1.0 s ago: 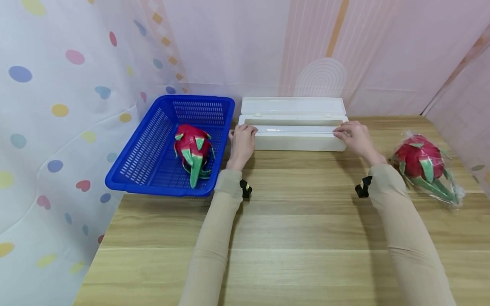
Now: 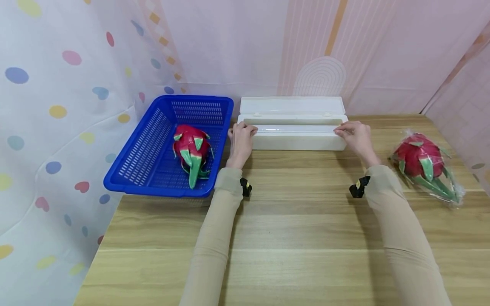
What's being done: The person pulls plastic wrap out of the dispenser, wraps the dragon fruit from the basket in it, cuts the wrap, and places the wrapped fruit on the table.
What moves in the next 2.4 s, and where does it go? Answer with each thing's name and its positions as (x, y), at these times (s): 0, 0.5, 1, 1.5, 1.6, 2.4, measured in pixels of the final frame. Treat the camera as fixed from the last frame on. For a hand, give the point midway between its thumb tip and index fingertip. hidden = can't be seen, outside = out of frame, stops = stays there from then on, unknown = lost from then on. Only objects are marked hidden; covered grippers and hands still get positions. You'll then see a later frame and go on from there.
left hand: (246, 130) (246, 129) (246, 127) (246, 122) (247, 122) (244, 118)
right hand: (324, 131) (325, 132) (325, 127) (325, 122) (325, 121) (328, 114)

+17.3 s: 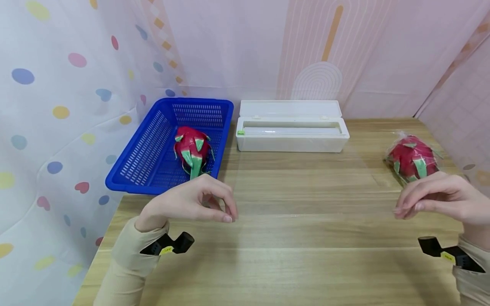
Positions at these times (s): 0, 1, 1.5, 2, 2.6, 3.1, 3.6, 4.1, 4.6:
clear plastic wrap sheet: (303, 178) (301, 188) (300, 193) (298, 194) (296, 197) stops
left hand: (222, 219) (226, 240) (230, 247) (231, 250) (233, 254) (234, 254) (235, 257) (240, 256) (244, 251)
right hand: (396, 207) (376, 234) (368, 244) (357, 248) (348, 251) (347, 251) (359, 254) (338, 227) (334, 234)

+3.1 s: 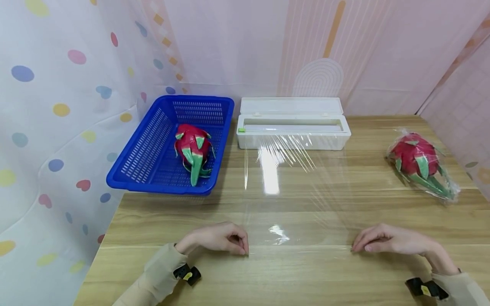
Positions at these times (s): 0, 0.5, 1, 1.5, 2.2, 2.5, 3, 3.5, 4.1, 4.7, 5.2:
red dragon fruit with green leaves: (193, 149) (193, 149) (193, 149) (193, 149) (193, 149) (193, 149) (193, 149) (194, 148) (193, 148) (192, 137) (189, 118)
left hand: (235, 252) (236, 254) (240, 253) (245, 249) (242, 244) (233, 204) (194, 132) (191, 135) (188, 137) (186, 125) (185, 109)
right hand: (348, 248) (360, 252) (338, 225) (335, 232) (336, 236) stops

